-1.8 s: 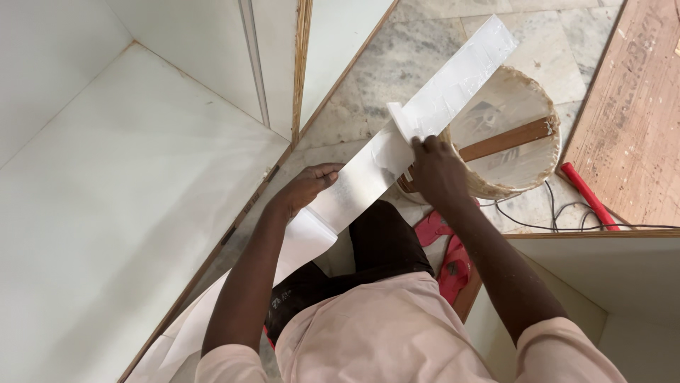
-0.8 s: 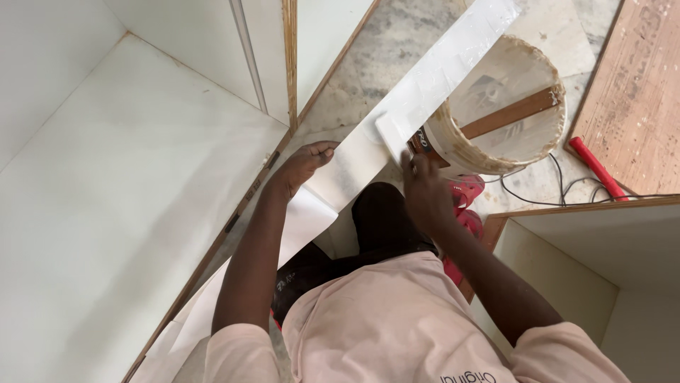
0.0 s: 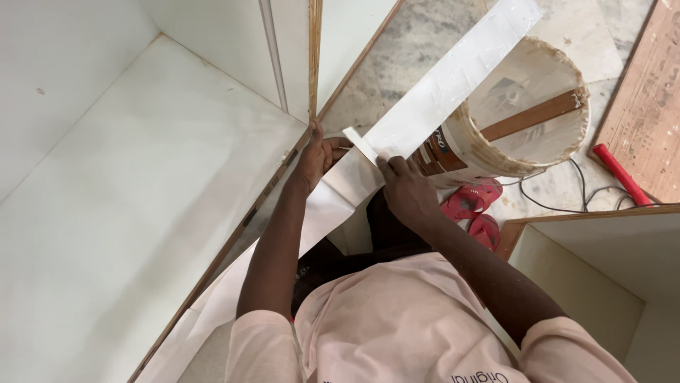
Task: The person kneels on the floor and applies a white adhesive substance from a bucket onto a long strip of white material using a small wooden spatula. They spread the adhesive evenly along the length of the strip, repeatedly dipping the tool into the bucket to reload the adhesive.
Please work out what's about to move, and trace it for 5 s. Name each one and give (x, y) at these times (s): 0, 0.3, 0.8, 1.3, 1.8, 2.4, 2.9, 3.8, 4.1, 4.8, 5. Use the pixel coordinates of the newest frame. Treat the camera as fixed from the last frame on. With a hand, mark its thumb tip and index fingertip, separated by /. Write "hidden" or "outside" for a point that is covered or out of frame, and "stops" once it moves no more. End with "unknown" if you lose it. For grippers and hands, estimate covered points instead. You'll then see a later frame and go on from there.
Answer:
long white laminate strip: (372, 157) (363, 165) (367, 159) (363, 163) (368, 160) (367, 163) (362, 162) (393, 148) (392, 149) (375, 160) (371, 160)
flat golden spatula: (369, 152) (391, 173) (377, 168) (356, 165) (378, 187) (404, 165) (431, 173) (441, 181) (429, 179) (404, 161) (403, 160)
left hand: (312, 118)/(356, 144) (309, 117)/(356, 143) (307, 116)/(356, 140) (302, 120)/(350, 133) (299, 118)/(353, 134) (302, 118)/(354, 135) (344, 133)/(350, 146) (387, 125)/(383, 123) (387, 129)/(383, 127) (362, 168)/(342, 171) (348, 181)/(333, 186)
right hand: (391, 184)/(384, 157) (407, 201)/(400, 174) (397, 199)/(391, 173) (376, 197)/(368, 169) (401, 211)/(391, 187) (420, 198)/(415, 172) (431, 185)/(430, 179) (437, 193)/(428, 175) (427, 190)/(419, 178) (405, 171)/(399, 166) (404, 169)/(401, 168)

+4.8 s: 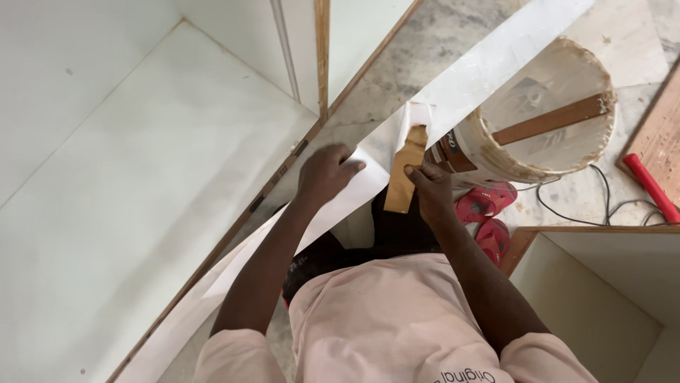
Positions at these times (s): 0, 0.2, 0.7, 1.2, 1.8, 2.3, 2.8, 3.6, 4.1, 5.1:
long white laminate strip: (377, 157) (373, 157) (334, 193) (331, 200) (352, 182) (381, 161) (401, 155) (405, 151) (386, 139) (355, 150)
flat golden spatula: (408, 160) (408, 159) (412, 155) (421, 150) (423, 157) (564, 118) (505, 137) (487, 148) (556, 94) (403, 150)
left hand: (363, 165)/(343, 167) (348, 177)/(334, 181) (175, 294)/(172, 296) (82, 364)/(60, 363) (333, 228)/(308, 180) (338, 229)/(313, 183) (329, 240)/(300, 198) (344, 233)/(313, 191) (341, 209)/(316, 166) (352, 186)/(325, 141)
right hand: (409, 170)/(403, 165) (408, 167)/(405, 166) (412, 162)/(409, 158) (422, 158)/(420, 157) (422, 165)/(420, 162) (585, 141)/(593, 135) (467, 126)/(463, 117) (484, 141)/(478, 138) (577, 88)/(567, 87) (402, 176)/(400, 148)

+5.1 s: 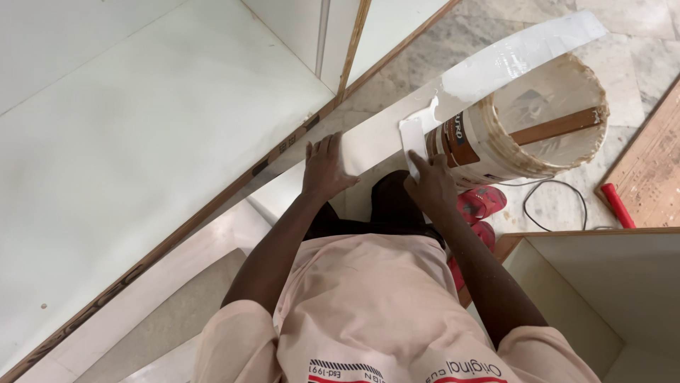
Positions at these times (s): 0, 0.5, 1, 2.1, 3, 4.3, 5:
long white laminate strip: (367, 147) (367, 145) (370, 145) (353, 160) (362, 161) (368, 159) (368, 157)
flat golden spatula: (414, 154) (395, 182) (401, 180) (398, 186) (479, 107) (465, 114) (485, 113)
left hand: (357, 181)/(339, 132) (358, 185)/(338, 134) (365, 188)/(343, 135) (336, 143)/(343, 144) (341, 151)/(350, 148) stops
right hand: (409, 179)/(411, 152) (405, 205)/(400, 185) (415, 178)/(402, 170) (405, 211)/(405, 197) (477, 137)/(480, 119) (463, 139)/(467, 118) (483, 135)/(485, 108)

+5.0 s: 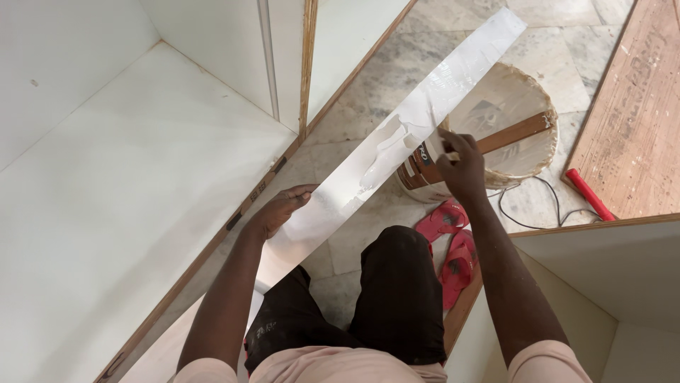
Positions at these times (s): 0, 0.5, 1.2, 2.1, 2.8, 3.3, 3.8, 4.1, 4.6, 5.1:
flat golden spatula: (438, 136) (405, 142) (408, 181) (412, 184) (364, 169) (368, 219) (384, 200) (381, 195) (386, 167) (363, 185)
left hand: (311, 193)/(319, 187) (312, 193)/(319, 187) (311, 191)/(318, 186) (311, 190)/(318, 185) (311, 189)/(317, 183) (311, 185)/(317, 181) (312, 185)/(316, 180) (311, 184)/(317, 180) (304, 175)/(325, 188) (275, 158)/(322, 185)
right hand: (441, 157)/(437, 132) (418, 170)/(410, 146) (424, 213)/(420, 191) (432, 216)/(427, 196) (378, 198)/(372, 176) (385, 242)/(379, 220) (394, 217)/(386, 197) (381, 228)/(385, 204) (393, 196)/(392, 173) (366, 212)/(367, 189)

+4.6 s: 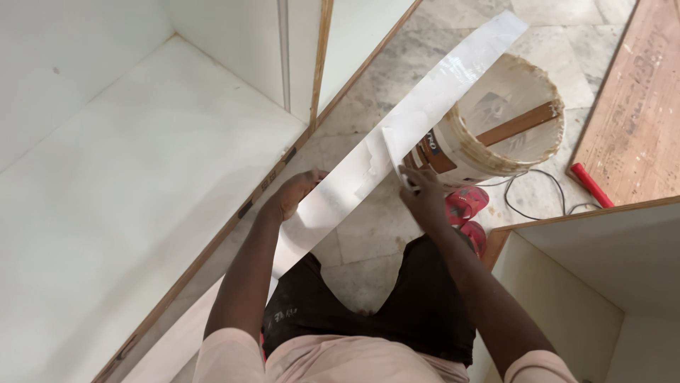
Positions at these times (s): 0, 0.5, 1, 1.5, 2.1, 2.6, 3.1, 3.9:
long white laminate strip: (348, 181) (341, 188) (341, 186) (334, 194) stops
flat golden spatula: (396, 160) (374, 177) (393, 175) (347, 185) (368, 217) (358, 185) (342, 189) (349, 193)
left hand: (316, 166)/(335, 180) (289, 149)/(333, 177) (286, 147)/(331, 175) (283, 147)/(331, 172) (309, 173)/(305, 184) (293, 169)/(322, 188) (289, 168)/(320, 186) (277, 165)/(315, 190)
right hand: (403, 188)/(402, 166) (376, 203)/(378, 181) (396, 204)/(397, 183) (359, 216)/(355, 194) (379, 246)/(375, 224) (363, 213)/(362, 191) (354, 219)/(348, 198) (357, 224)/(356, 201)

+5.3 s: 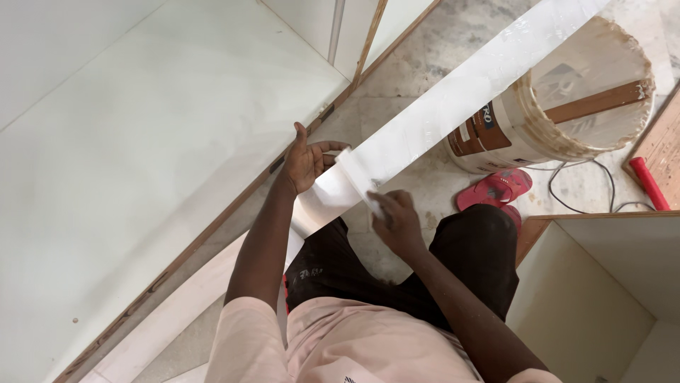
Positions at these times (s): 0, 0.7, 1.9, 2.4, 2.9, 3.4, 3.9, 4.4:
long white laminate strip: (356, 176) (354, 177) (368, 165) (350, 157) (345, 163) (337, 171) (335, 171) (330, 174)
flat golden spatula: (363, 186) (387, 171) (427, 190) (440, 196) (483, 212) (562, 234) (565, 214) (571, 202)
left hand: (293, 121)/(349, 147) (295, 119)/(350, 145) (357, 201)/(344, 152) (337, 202)/(323, 147) (334, 200)/(316, 157) (332, 204)/(312, 164) (329, 203)/(310, 166) (324, 207)/(305, 172)
right hand: (374, 217)/(370, 194) (389, 203)/(391, 180) (423, 196)/(425, 180) (433, 206)/(436, 188) (481, 227)/(479, 205) (568, 249)/(554, 221) (565, 232)/(550, 210) (564, 218)/(560, 203)

